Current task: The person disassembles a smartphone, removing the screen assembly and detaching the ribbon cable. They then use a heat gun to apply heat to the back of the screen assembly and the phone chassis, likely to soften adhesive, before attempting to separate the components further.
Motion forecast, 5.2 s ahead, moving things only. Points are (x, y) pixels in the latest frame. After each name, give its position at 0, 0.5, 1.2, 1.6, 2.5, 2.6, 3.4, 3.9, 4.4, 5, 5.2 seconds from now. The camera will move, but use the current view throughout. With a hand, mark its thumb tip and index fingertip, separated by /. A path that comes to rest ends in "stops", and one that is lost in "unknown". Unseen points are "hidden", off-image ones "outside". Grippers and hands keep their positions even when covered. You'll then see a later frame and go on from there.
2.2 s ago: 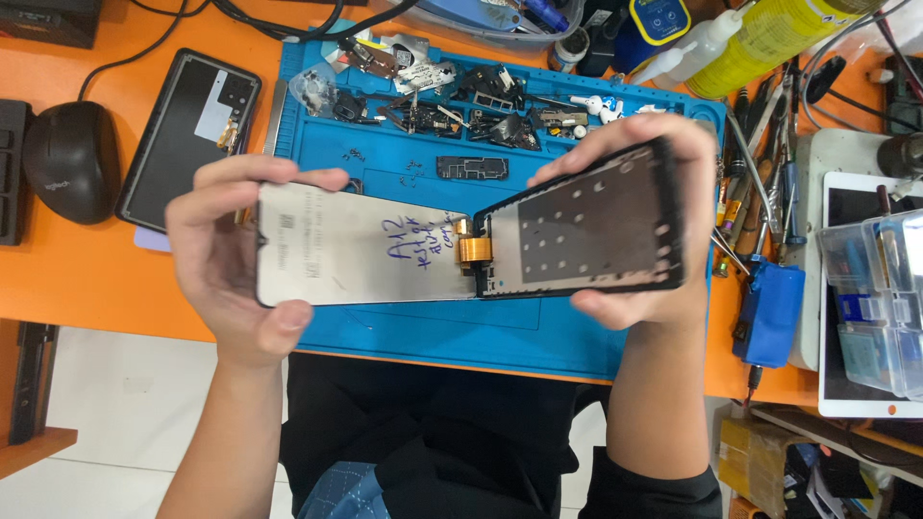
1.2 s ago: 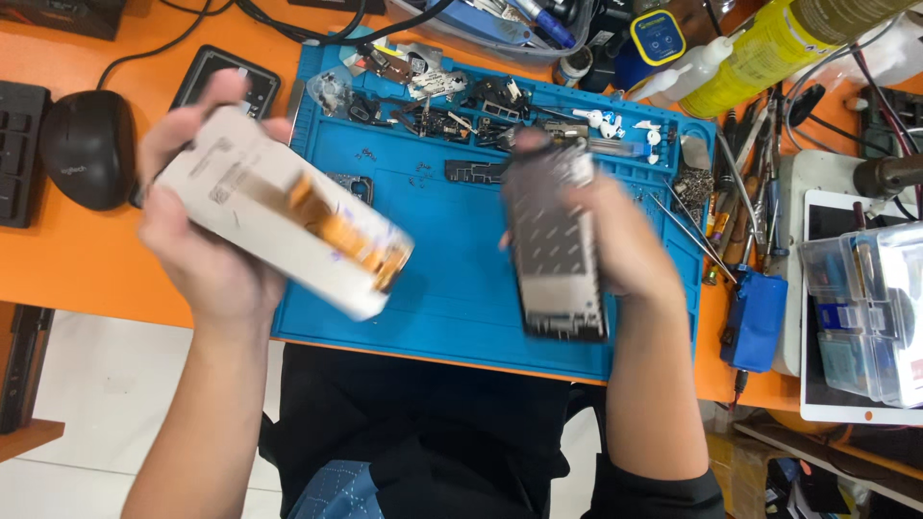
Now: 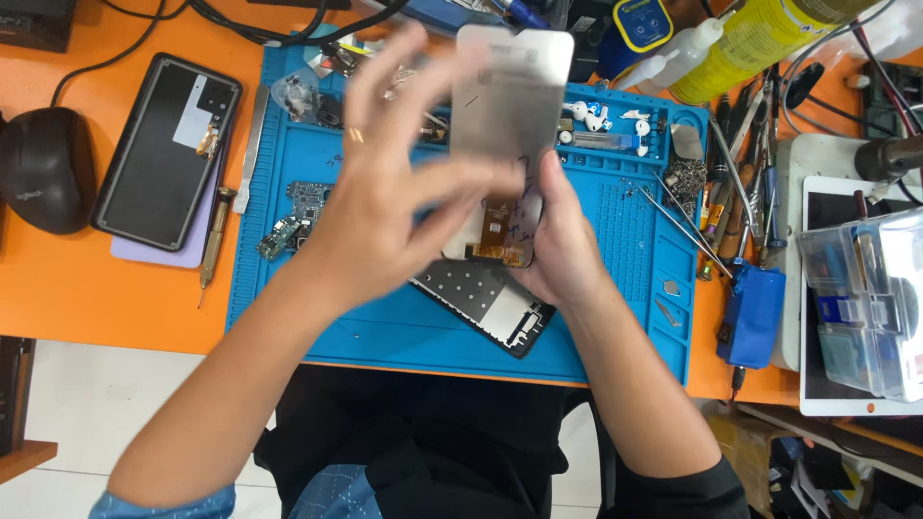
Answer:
silver-backed screen assembly with orange ribbon cable: (505, 144) (511, 145) (498, 154) (477, 166) (470, 179) (468, 180) (470, 181) (468, 183) (470, 183) (483, 162) (482, 165)
left hand: (487, 183)/(520, 184) (482, 289)/(492, 296) (475, 298)/(480, 303) (480, 260)/(474, 245) (473, 232)/(443, 171) (472, 230)/(445, 176) (497, 250)/(475, 218) (496, 243)/(478, 220) (494, 241)/(482, 223) (468, 260)/(444, 236) (476, 273)/(481, 274)
right hand: (547, 160)/(470, 156) (586, 159)/(450, 163) (584, 168)/(441, 179) (563, 173)/(437, 177) (555, 171)/(449, 172) (553, 170)/(448, 174) (539, 175)/(443, 170) (535, 170)/(439, 170) (537, 169)/(443, 167) (545, 169)/(439, 183) (538, 177)/(456, 171)

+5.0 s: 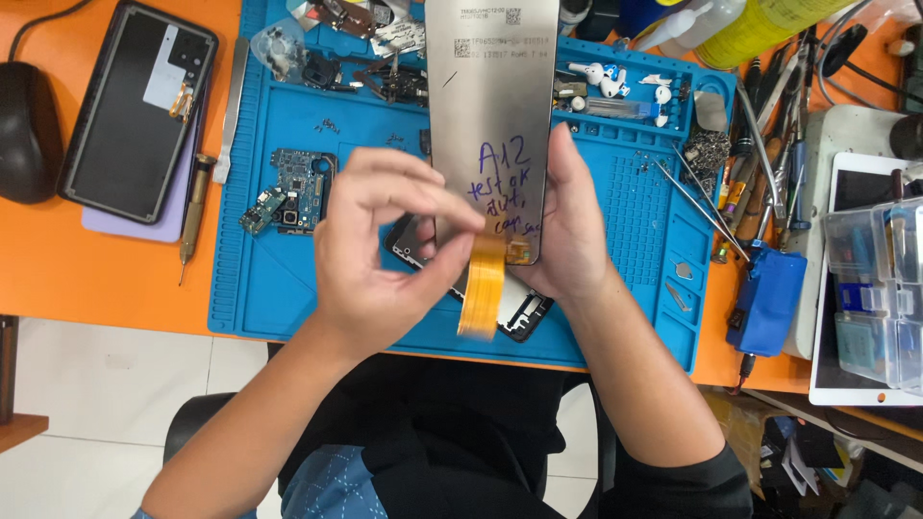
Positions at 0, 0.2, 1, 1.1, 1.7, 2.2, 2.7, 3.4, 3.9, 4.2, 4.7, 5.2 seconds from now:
silver-backed screen assembly with orange ribbon cable: (489, 127) (488, 131) (491, 136) (492, 134) (505, 129) (493, 132) (513, 138) (500, 133) (504, 131) (520, 114) (558, 95) (594, 71)
blue corded electric tool with thin metal tip: (767, 301) (767, 301) (767, 301) (767, 301) (767, 301) (767, 301) (767, 301) (765, 299) (818, 322) (699, 356) (390, 355) (402, 312)
left hand: (470, 238)/(445, 210) (480, 252)/(485, 254) (409, 221)/(413, 195) (424, 237)/(433, 204) (438, 251)/(431, 265) (426, 248)/(425, 270) (434, 247)/(438, 264) (811, 355)/(820, 280) (853, 394)/(876, 283) (733, 380)/(784, 257) (427, 335)/(398, 276) (454, 306)/(473, 209)
right hand: (559, 136)/(440, 151) (550, 145)/(459, 137) (501, 153)/(456, 139) (499, 152)/(466, 134) (510, 154)/(480, 118) (502, 150)/(470, 122) (515, 156)/(491, 121) (511, 150)/(456, 125) (505, 157)/(476, 120) (512, 143)/(481, 107) (587, 137)/(513, 89) (587, 105)/(552, 73)

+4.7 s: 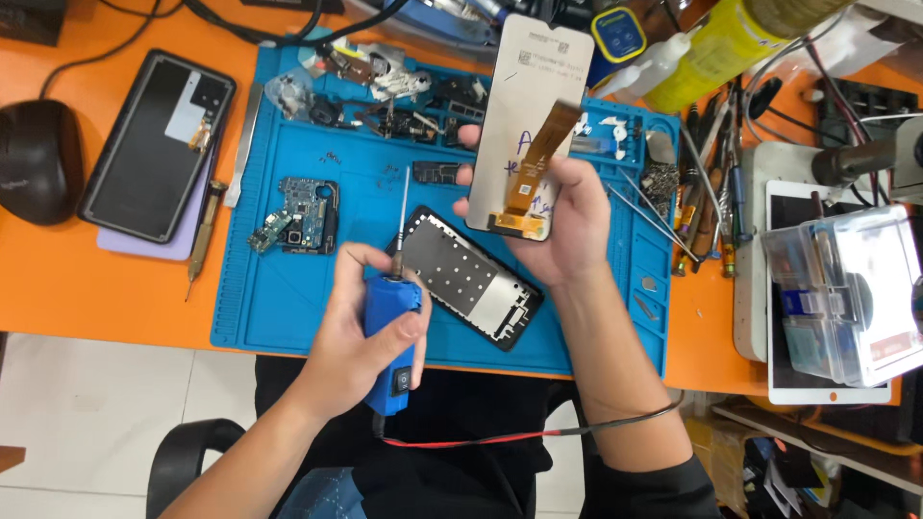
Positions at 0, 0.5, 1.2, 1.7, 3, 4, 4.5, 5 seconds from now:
silver-backed screen assembly with orange ribbon cable: (528, 127) (557, 109) (566, 115) (567, 115) (540, 120) (516, 137) (509, 140) (504, 145)
blue corded electric tool with thin metal tip: (391, 343) (401, 304) (409, 299) (408, 302) (401, 298) (421, 312) (419, 311) (415, 302)
left hand: (423, 326)/(396, 279) (447, 300)/(461, 219) (446, 297)/(462, 225) (444, 298)/(460, 226) (430, 293)/(446, 216) (449, 334)/(469, 259) (449, 334)/(467, 258) (445, 325)/(462, 250)
right hand: (553, 159)/(491, 123) (552, 136)/(523, 112) (566, 137)/(521, 112) (567, 136)/(522, 114) (537, 147)/(501, 121) (531, 172)/(532, 97) (526, 174)/(519, 103) (521, 183)/(515, 110)

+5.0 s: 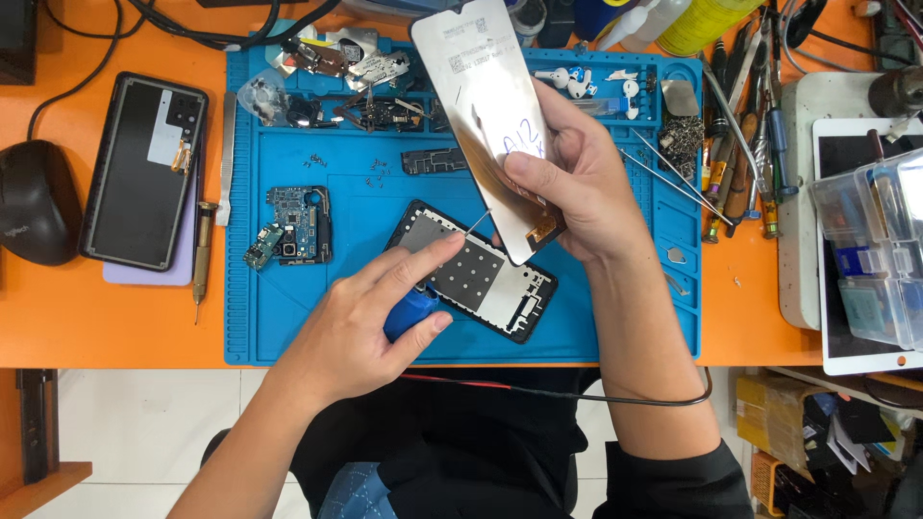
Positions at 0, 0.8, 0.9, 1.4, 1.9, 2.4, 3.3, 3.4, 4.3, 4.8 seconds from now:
silver-backed screen assembly with orange ribbon cable: (489, 127) (477, 139) (476, 139) (480, 140) (481, 143) (480, 145) (481, 141) (481, 140) (478, 150) (484, 146)
blue corded electric tool with thin metal tip: (407, 314) (391, 299) (391, 299) (396, 307) (393, 301) (383, 289) (385, 290) (383, 289) (368, 277) (388, 299)
left hand: (447, 329)/(457, 247) (434, 309)/(434, 226) (433, 308)/(430, 225) (439, 320)/(442, 238) (435, 312)/(437, 231) (427, 298)/(422, 214) (427, 302)/(422, 214) (426, 299)/(418, 212) (411, 284)/(396, 192) (431, 306)/(426, 222)
right hand: (509, 170)/(501, 81) (506, 186)/(490, 88) (507, 188)/(492, 90) (512, 185)/(492, 89) (515, 189)/(487, 97) (511, 191)/(491, 96) (509, 192)/(492, 88) (508, 191)/(492, 92) (506, 202)/(485, 101) (507, 196)/(490, 93)

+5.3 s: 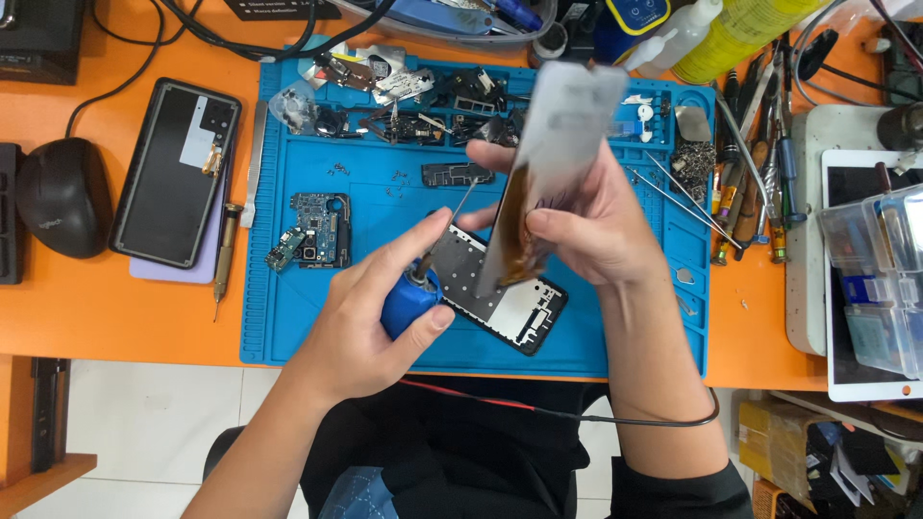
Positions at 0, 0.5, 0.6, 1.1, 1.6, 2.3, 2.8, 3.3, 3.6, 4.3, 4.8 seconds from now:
silver-backed screen assembly with orange ribbon cable: (548, 173) (548, 206) (549, 209) (551, 214) (552, 213) (556, 218) (558, 222) (556, 232) (546, 235) (517, 271) (577, 102)
blue corded electric tool with thin metal tip: (408, 307) (412, 313) (417, 316) (422, 315) (422, 314) (421, 315) (421, 321) (422, 316) (397, 306) (401, 243) (469, 262)
left hand: (450, 317)/(445, 225) (457, 330)/(463, 237) (461, 330)/(472, 243) (466, 331)/(477, 246) (466, 327)/(477, 244) (464, 326)/(475, 246) (463, 336)/(474, 260) (463, 332)/(472, 258) (439, 330)/(431, 236) (460, 261)/(415, 201) (524, 248)/(482, 210)
right hand: (528, 225)/(524, 144) (540, 223)/(508, 178) (541, 223)/(511, 180) (546, 229)/(509, 179) (543, 230)/(510, 181) (545, 235)/(509, 181) (550, 235)/(513, 184) (545, 245)/(513, 192) (531, 256)/(517, 136) (508, 272)/(489, 221) (554, 164)/(529, 97)

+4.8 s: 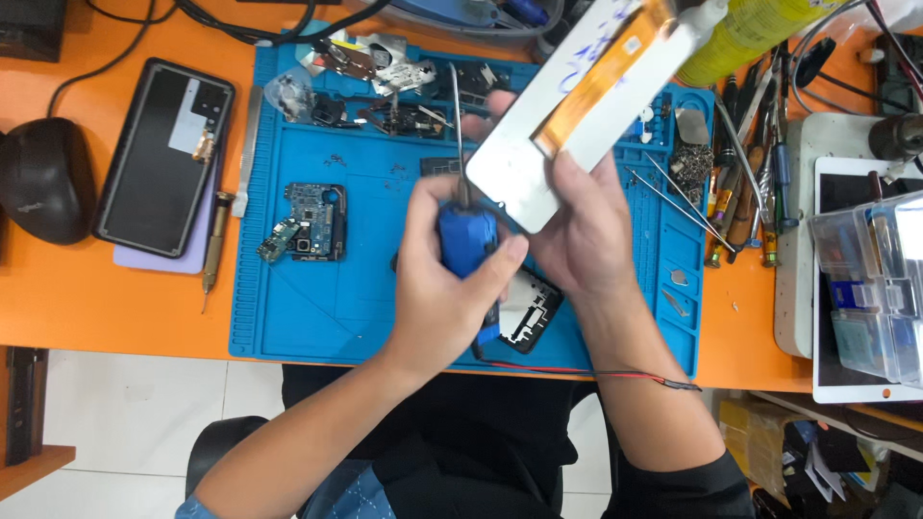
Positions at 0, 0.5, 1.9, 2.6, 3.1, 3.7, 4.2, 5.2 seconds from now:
silver-backed screen assembly with orange ribbon cable: (584, 101) (675, 103) (609, 110) (553, 127) (540, 133) (534, 139) (531, 144) (500, 194)
blue corded electric tool with thin metal tip: (470, 259) (511, 313) (456, 315) (450, 312) (438, 293) (425, 277) (412, 258) (369, 211)
left hand: (526, 247)/(485, 207) (551, 323)/(546, 246) (495, 326)/(504, 248) (487, 324)/(500, 255) (478, 299)/(479, 226) (470, 284)/(462, 204) (458, 260)/(437, 173) (427, 191)/(360, 93)
right hand: (560, 162)/(535, 94) (636, 143)/(646, 73) (602, 157)/(614, 75) (573, 193)/(574, 84) (565, 209)/(559, 93) (564, 216)/(551, 94) (556, 218)/(543, 103) (573, 255)/(517, 120)

